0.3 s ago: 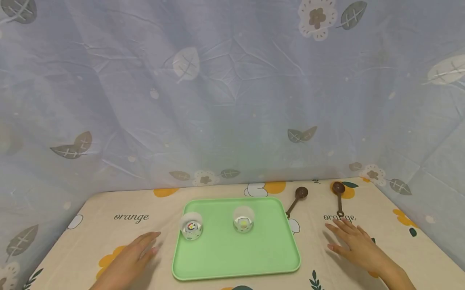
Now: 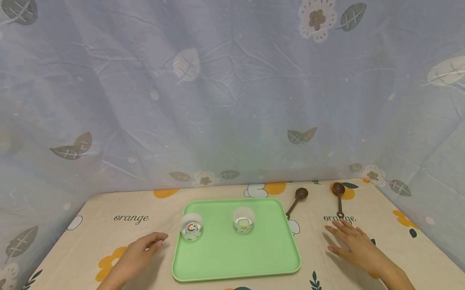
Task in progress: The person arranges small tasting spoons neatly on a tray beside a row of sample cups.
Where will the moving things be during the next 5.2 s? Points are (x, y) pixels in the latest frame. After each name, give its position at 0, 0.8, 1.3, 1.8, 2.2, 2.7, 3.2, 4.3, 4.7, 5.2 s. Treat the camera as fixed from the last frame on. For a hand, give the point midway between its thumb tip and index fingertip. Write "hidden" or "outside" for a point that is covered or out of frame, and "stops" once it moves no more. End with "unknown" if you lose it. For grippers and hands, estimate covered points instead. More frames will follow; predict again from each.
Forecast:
left hand: (161, 235) (169, 241) stops
right hand: (315, 234) (315, 236) (314, 229) (314, 217) (317, 206) (323, 196) (329, 197) (330, 203) stops

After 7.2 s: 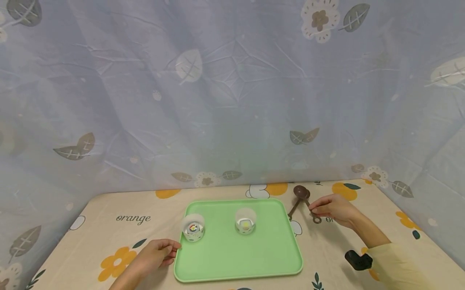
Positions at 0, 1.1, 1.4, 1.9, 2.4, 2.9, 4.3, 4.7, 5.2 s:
brown plastic spoon: (308, 204) (298, 203) (293, 204) (281, 207) (268, 213) (254, 217) (226, 229) (222, 234) (221, 234)
right hand: (300, 206) (290, 209) (285, 209) (274, 211) (262, 215) (250, 219) (222, 230) (219, 233) (218, 235)

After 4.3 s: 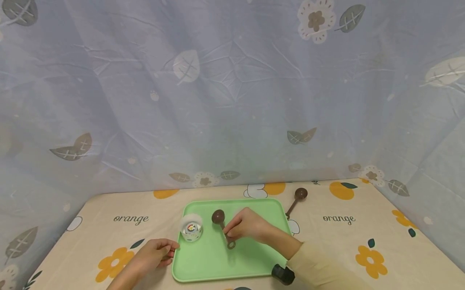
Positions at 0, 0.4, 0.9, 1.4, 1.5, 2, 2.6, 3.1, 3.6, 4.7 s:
brown plastic spoon: (224, 229) (220, 233) (219, 234) (218, 238) (218, 238) (217, 240) stops
right hand: (220, 230) (217, 233) (216, 235) (215, 240) (215, 240) (213, 242) (211, 245) (213, 243) (219, 236) (253, 202)

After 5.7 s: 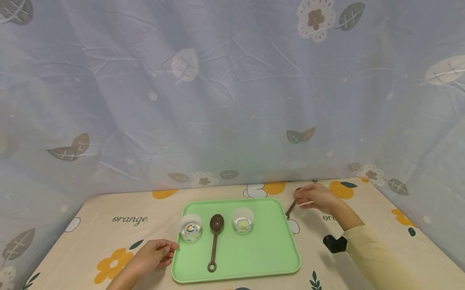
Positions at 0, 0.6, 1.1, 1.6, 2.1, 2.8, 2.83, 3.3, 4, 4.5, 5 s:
brown plastic spoon: (294, 203) (294, 203) (294, 203) (295, 203) (295, 203) (295, 203) (295, 203) (296, 205) (296, 204) (292, 206) (285, 212)
right hand: (284, 193) (288, 198) (289, 200) (288, 201) (287, 201) (287, 202) (287, 202) (288, 201) (289, 200) (285, 202) (278, 208)

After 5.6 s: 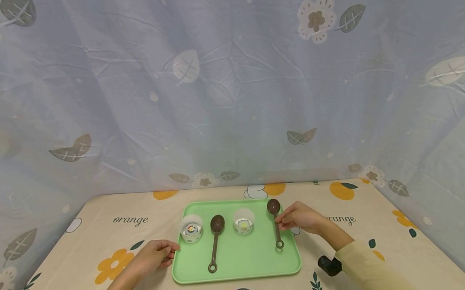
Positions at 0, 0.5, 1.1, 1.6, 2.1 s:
brown plastic spoon: (276, 223) (271, 231) (267, 237) stops
right hand: (270, 218) (265, 225) (261, 232) stops

